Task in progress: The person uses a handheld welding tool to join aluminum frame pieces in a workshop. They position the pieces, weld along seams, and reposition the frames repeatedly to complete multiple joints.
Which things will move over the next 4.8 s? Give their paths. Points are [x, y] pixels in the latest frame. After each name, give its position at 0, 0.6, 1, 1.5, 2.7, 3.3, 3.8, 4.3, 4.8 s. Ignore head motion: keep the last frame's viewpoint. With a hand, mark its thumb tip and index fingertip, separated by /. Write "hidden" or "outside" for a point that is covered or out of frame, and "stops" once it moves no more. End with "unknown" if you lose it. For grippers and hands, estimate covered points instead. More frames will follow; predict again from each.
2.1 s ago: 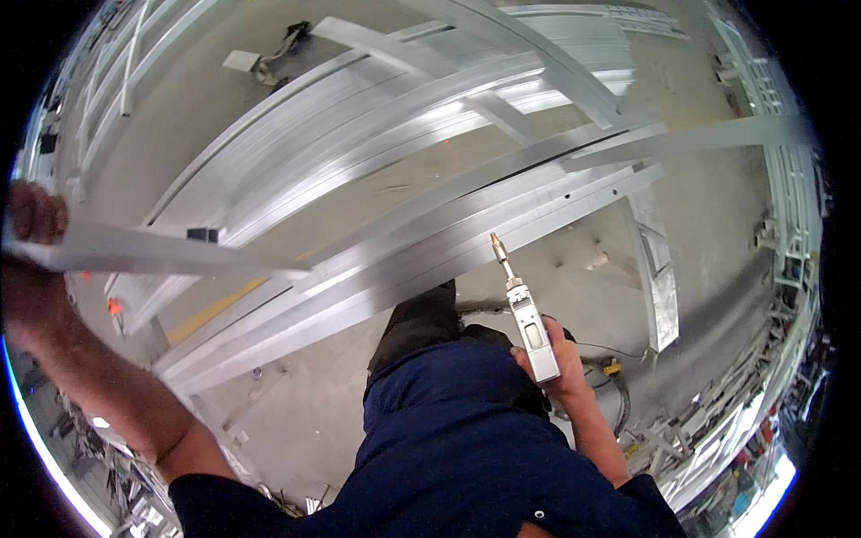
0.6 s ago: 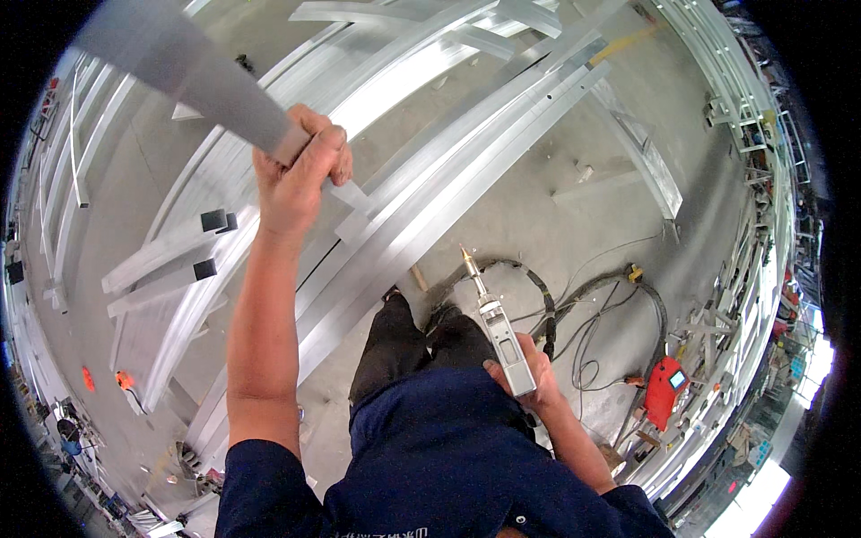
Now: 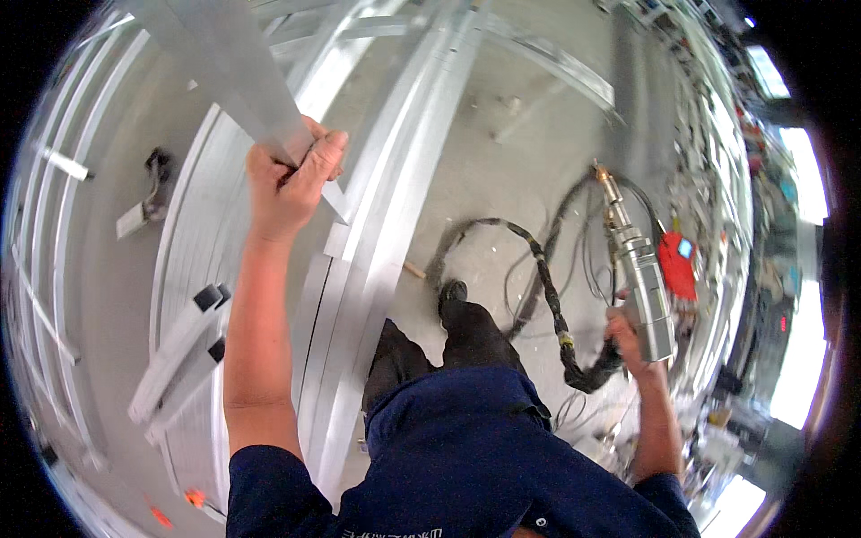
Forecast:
silver handheld laser welding gun: [640, 282] [508, 263] [471, 319] [476, 331] [457, 310] [433, 269] [437, 268] [438, 270] [430, 265]
aluminum frame with square tube uprights: [269, 114] [271, 146] [304, 137] [304, 133] [310, 138] [297, 154] [305, 152] stops
left hand: [334, 134]/[328, 144] [320, 154]/[323, 150] [355, 141]/[341, 162] [353, 143]/[337, 171] [361, 153]/[347, 182] [349, 150]/[338, 168] [356, 154]/[340, 178] [355, 160]/[339, 167] [356, 157]/[340, 165]
right hand: [611, 316]/[616, 298] [518, 331]/[490, 283] [467, 382]/[452, 334] [465, 397]/[458, 347] [451, 386]/[432, 338] [422, 329]/[403, 293] [427, 330]/[408, 292] [427, 333]/[408, 294] [420, 327]/[402, 290]

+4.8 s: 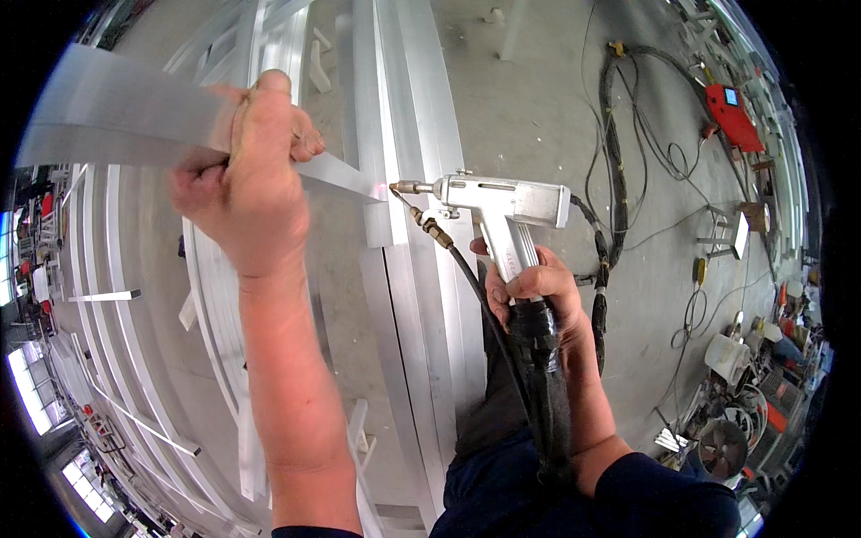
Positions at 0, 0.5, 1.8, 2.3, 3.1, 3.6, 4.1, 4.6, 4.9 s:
silver handheld laser welding gun: [500, 202] [491, 198] [492, 220] [494, 221] [501, 234] [508, 231] [520, 245] [576, 231] [574, 229]
aluminum frame with square tube uprights: [202, 124] [176, 150] [157, 152] [154, 153] [173, 147] [174, 144] [168, 147] [180, 153] [185, 160]
left hand: [282, 85]/[264, 109] [273, 84]/[263, 111] [262, 86]/[244, 99] [261, 89]/[248, 108] [268, 90]/[249, 118] [273, 91]/[257, 119] [263, 94]/[254, 120] [379, 228]/[329, 176] [386, 201]/[334, 172]
right hand: [524, 293]/[479, 252] [507, 284]/[472, 251] [502, 307]/[471, 275] [508, 310]/[472, 269] [515, 324]/[481, 284] [525, 319]/[493, 287] [538, 331]/[503, 299] [593, 323]/[542, 276] [591, 322]/[541, 277]

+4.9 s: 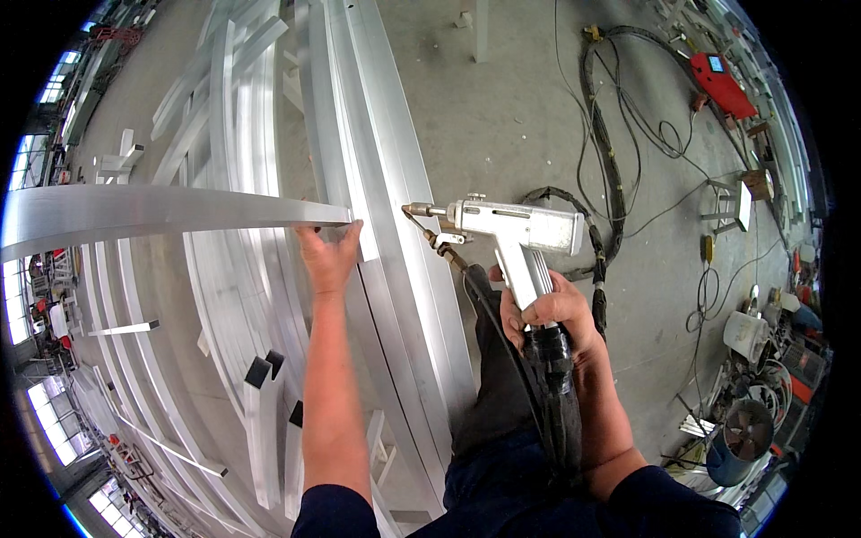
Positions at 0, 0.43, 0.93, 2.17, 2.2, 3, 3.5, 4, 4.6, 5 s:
silver handheld laser welding gun: [517, 227] [517, 221] [530, 222] [345, 319] [344, 315] [357, 297] [359, 293] [356, 295] [358, 302] [371, 312]
aluminum frame with square tube uprights: [175, 208] [178, 222] [159, 222] [283, 60] [290, 60] [357, 192] [369, 186] [369, 183] [367, 177] [364, 190]
left hand: [356, 222]/[305, 202] [350, 224]/[319, 210] [200, 220]/[183, 161] [317, 110]/[301, 124] [325, 107]/[310, 118] [361, 65]/[320, 85] [334, 52]/[322, 93] [343, 65]/[322, 100] [342, 60]/[316, 84] [386, 50]/[365, 61]
right hand: [539, 319]/[492, 279] [540, 310]/[496, 274] [549, 314]/[508, 273] [367, 375]/[385, 331] [365, 370]/[383, 326] [364, 341]/[389, 319] [366, 338]/[395, 317] [365, 341]/[395, 321] [368, 348]/[399, 322] [373, 355]/[398, 311]

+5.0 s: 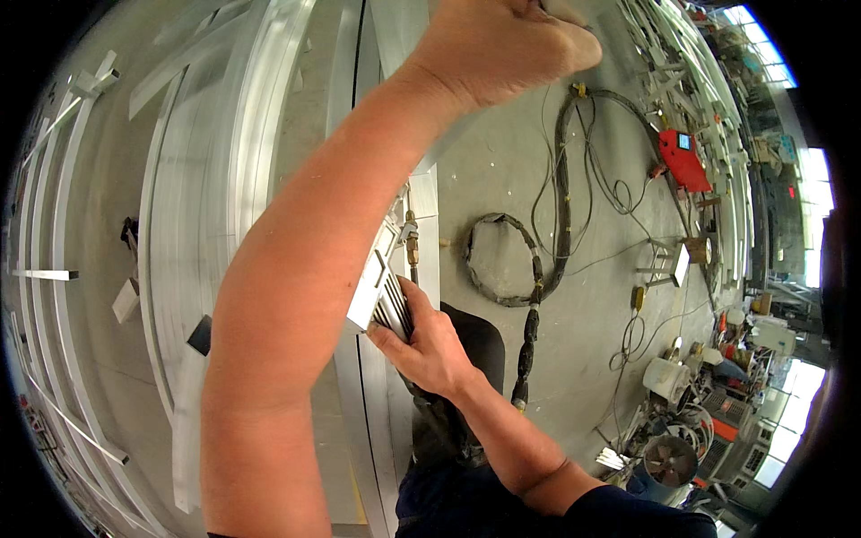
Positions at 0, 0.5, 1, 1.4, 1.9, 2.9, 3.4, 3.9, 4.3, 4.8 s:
silver handheld laser welding gun: [375, 280] [385, 296] [383, 284] [499, 331] [659, 197] [253, 102] [342, 146] [367, 154] [357, 172] [352, 174]
aluminum frame with square tube uprights: [451, 137] [609, 17] [601, 14] outside [166, 130] [405, 334] [485, 319] [495, 313] [506, 313] [512, 310]
left hand: [582, 40]/[568, 37] [613, 61]/[621, 54] [608, 56]/[613, 45] [554, 43]/[536, 38] [335, 107]/[297, 126] [492, 352]/[522, 393] [585, 312]/[610, 340] [587, 291]/[606, 312] [584, 284]/[605, 300] [587, 279]/[605, 295]
right hand: [376, 328]/[400, 286] [375, 323]/[400, 296] [379, 325]/[401, 299] [508, 399]/[499, 336] [630, 253]/[628, 208] [316, 98]/[276, 133] [380, 129]/[338, 153] [400, 135]/[366, 155] [399, 145]/[371, 176] [394, 149]/[369, 175]

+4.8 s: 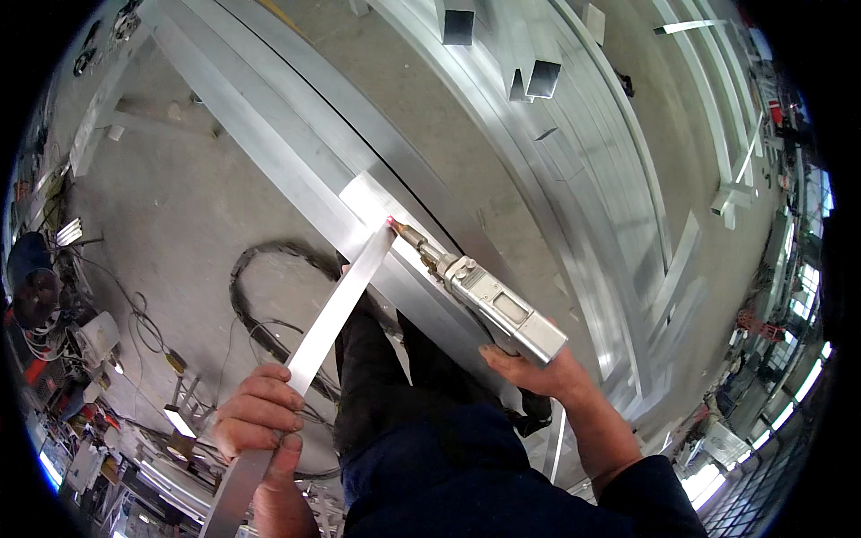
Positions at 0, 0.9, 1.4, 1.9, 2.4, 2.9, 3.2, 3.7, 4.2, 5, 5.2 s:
silver handheld laser welding gun: [500, 307] [501, 306] [497, 306] [516, 324] [503, 309] [502, 306] [502, 307] [504, 311] [518, 331] [504, 315] [504, 314]
right hand: [487, 349]/[488, 315] [484, 350]/[489, 317] [486, 354]/[490, 314] [494, 364]/[497, 333] [484, 353]/[489, 316] [485, 352]/[489, 313] [485, 351]/[488, 311] [490, 355]/[491, 316] [496, 367]/[498, 337] [484, 355]/[485, 319] [484, 356]/[486, 318]

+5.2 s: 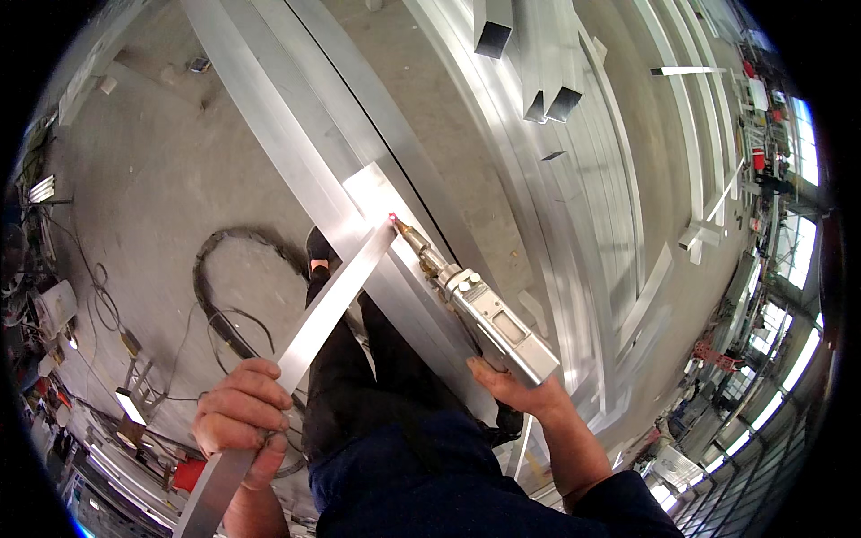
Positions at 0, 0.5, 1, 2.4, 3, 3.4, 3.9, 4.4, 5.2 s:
silver handheld laser welding gun: [498, 323] [498, 318] [502, 322] [454, 422] [411, 433] [400, 455] [501, 492] [564, 457] [573, 437]
aluminum frame with square tube uprights: [304, 343] [306, 345] [302, 347] [430, 282] hidden hidden [365, 77] [385, 190] [434, 225]
left hand: [296, 442]/[262, 439] [296, 445]/[260, 441] [294, 450]/[259, 445] [410, 339]/[391, 354] outside outside outside [401, 237]/[433, 201] [392, 197]/[409, 159]
right hand: [475, 362]/[480, 326] [475, 358]/[481, 321] [479, 367]/[483, 342] [448, 444]/[463, 416] [404, 455]/[421, 436] [380, 469]/[404, 461] [488, 489]/[491, 490] [558, 449]/[553, 458] [530, 429]/[544, 435]

